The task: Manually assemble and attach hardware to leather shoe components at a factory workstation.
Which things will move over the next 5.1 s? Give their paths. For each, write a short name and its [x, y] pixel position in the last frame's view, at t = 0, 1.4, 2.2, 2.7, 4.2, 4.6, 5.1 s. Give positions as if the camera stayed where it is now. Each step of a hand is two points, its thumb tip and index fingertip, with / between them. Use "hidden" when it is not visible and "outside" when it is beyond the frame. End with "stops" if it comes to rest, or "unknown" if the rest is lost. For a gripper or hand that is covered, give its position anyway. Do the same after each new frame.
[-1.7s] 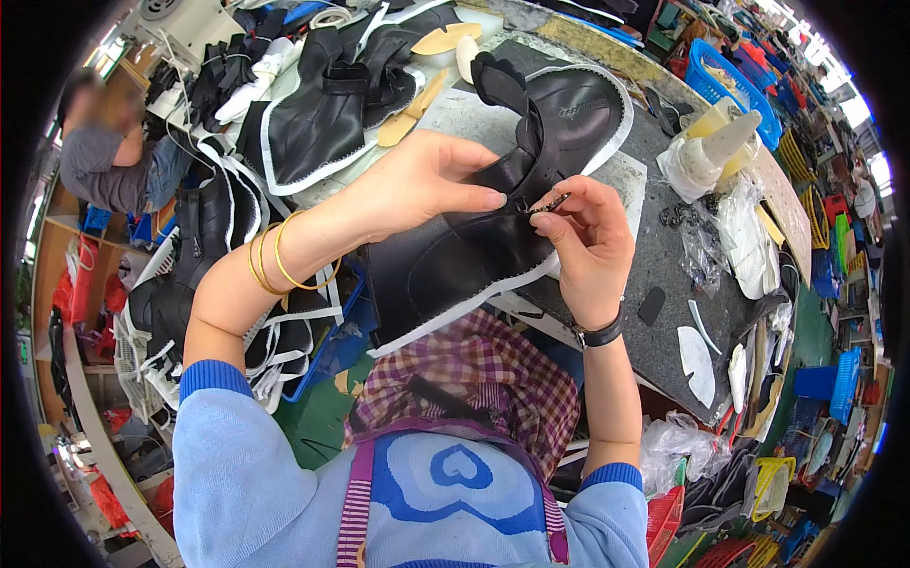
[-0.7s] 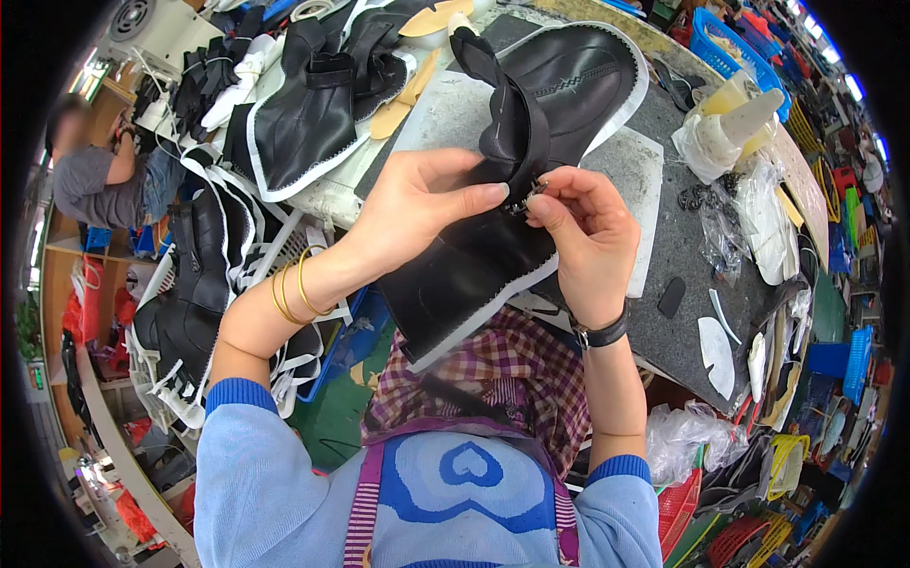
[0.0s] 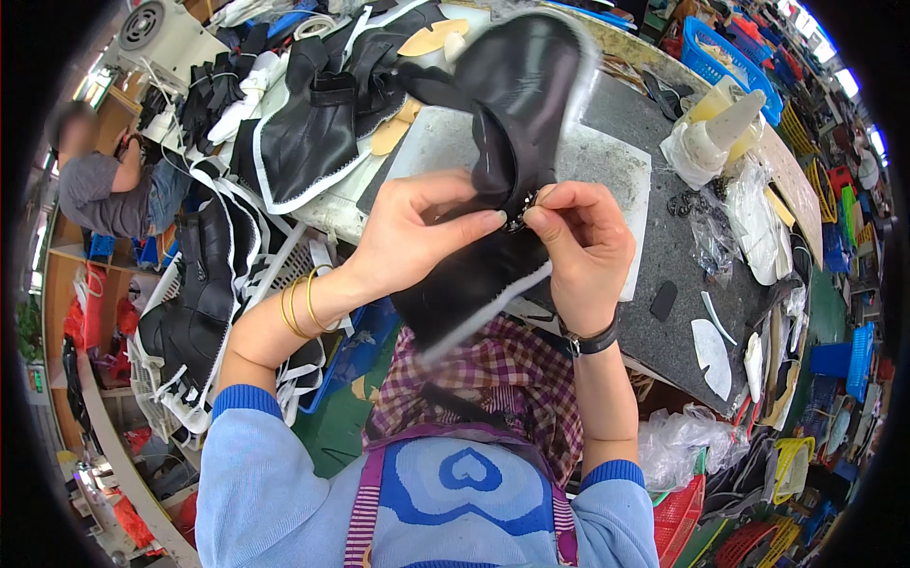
black leather shoe upper with white edge: [500, 192] [562, 148] [573, 206] [608, 204] [572, 209] [541, 217] [165, 255]
left hand: [493, 222]/[487, 220] [488, 222]/[497, 205] [495, 244]/[499, 208] [484, 248]/[489, 237] [484, 269]/[472, 232] [472, 268]/[478, 245] [138, 235]/[142, 236]
right hand: [534, 209]/[550, 201] [556, 258]/[544, 255] [519, 249]/[541, 195] [520, 256]/[516, 220] [500, 273]/[504, 211] [488, 288]/[453, 257] [685, 211]/[685, 201]

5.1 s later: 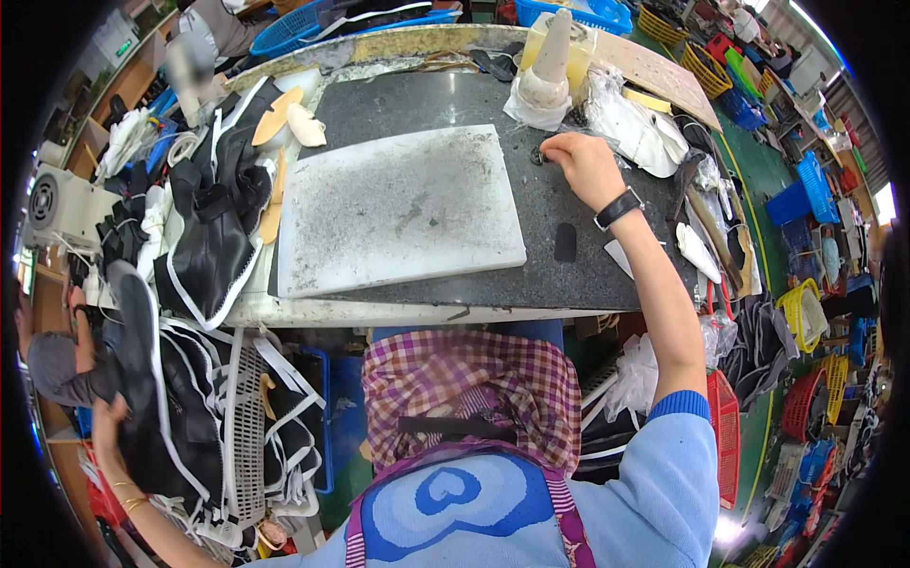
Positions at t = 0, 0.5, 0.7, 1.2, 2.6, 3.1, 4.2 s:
black leather shoe upper with white edge: [142, 390] [162, 415] stops
small metal buckle ornament: hidden hidden [556, 142] [404, 322] [434, 295] [412, 267] [393, 289]
left hand: [117, 392]/[120, 392] [138, 412]/[131, 418] [156, 407]/[140, 399] [394, 335]/[392, 318] [405, 307]/[407, 294] [396, 290]/[398, 273] [374, 316]/[358, 294]
right hand: [544, 157]/[541, 149] [542, 162]/[536, 155] [565, 148]/[562, 137] [422, 315]/[414, 307] [455, 290]/[440, 284] [419, 287]/[412, 265] [396, 291]/[388, 254]

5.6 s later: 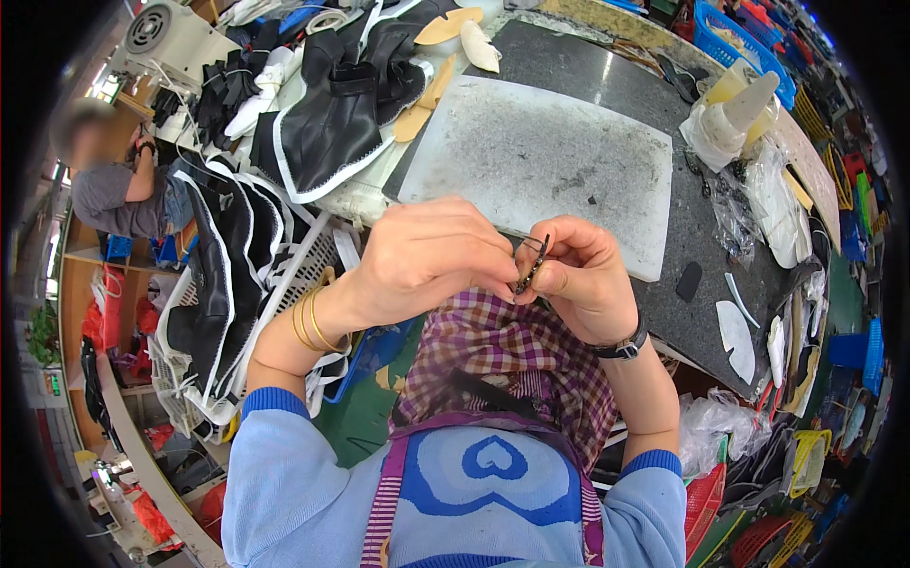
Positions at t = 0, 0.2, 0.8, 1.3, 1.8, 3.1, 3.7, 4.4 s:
small metal buckle ornament: [533, 266] [534, 241] [514, 251] [533, 223] [541, 209] [524, 212] [539, 226] [527, 233]
black leather shoe upper with white edge: [341, 102] [341, 102] [337, 109] [509, 149] [513, 199] [531, 185] [528, 202] [516, 189]
left hand: [499, 297]/[504, 269] [477, 167]/[477, 155] [318, 83]/[324, 79] [490, 90]/[489, 68] [513, 181]/[500, 193] [499, 226]/[502, 194] [518, 217]/[515, 206] [514, 231]/[502, 224]
right hand: [533, 275]/[531, 251] [537, 251]/[546, 235] [520, 264]/[513, 229] [544, 237]/[564, 199] [534, 220]/[540, 199] [526, 222]/[534, 197] [549, 225]/[554, 208] [542, 224]/[549, 193]

